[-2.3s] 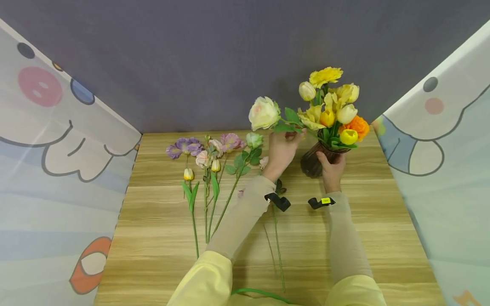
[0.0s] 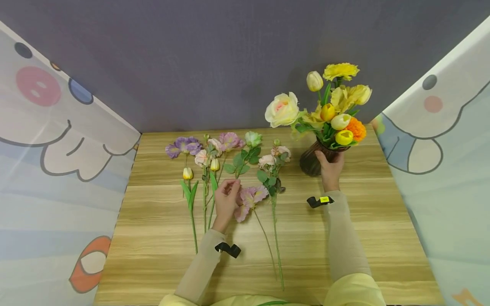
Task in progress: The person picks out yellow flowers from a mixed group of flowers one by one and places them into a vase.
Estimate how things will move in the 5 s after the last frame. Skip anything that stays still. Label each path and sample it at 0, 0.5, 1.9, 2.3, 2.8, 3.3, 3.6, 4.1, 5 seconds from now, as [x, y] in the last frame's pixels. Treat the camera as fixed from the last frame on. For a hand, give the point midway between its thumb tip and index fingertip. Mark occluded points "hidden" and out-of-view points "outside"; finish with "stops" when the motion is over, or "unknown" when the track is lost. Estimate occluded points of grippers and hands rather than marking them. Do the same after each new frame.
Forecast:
pale yellow tulip: [214, 180] [214, 180] [218, 181] [219, 176] [213, 166] [214, 156] [211, 143] [230, 127] [299, 126]
left hand: [238, 183] [218, 192] [210, 199] [211, 196] [208, 182] [221, 169] [232, 150] [257, 127] [312, 130]

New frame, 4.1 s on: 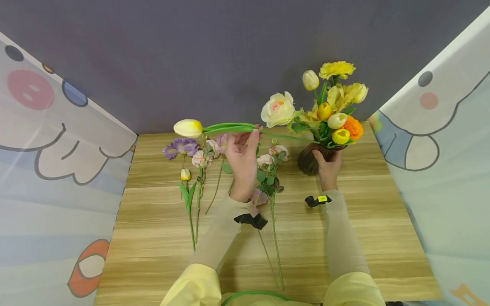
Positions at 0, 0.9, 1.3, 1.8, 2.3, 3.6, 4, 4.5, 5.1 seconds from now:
pale yellow tulip: [226, 128] [295, 125] [291, 128] [300, 134] [305, 127] stops
left hand: [254, 128] [309, 130] [312, 132] [318, 140] [303, 166] [193, 200] [182, 206] [184, 212] [184, 212]

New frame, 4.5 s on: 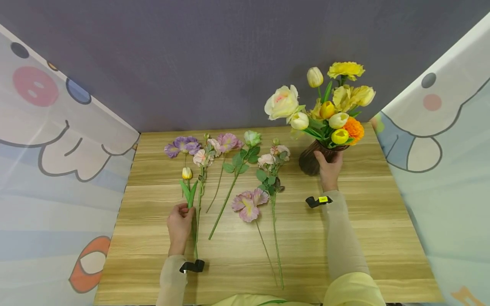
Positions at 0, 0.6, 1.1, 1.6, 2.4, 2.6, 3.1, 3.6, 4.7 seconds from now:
pale yellow tulip: [189, 194] [190, 194] [190, 174] [197, 155] [236, 123] [245, 120] [276, 118] [286, 120] [313, 128]
left hand: [185, 210] [185, 211] [191, 192] [211, 169] [259, 130] [268, 126] [294, 127] [304, 128] [320, 140]

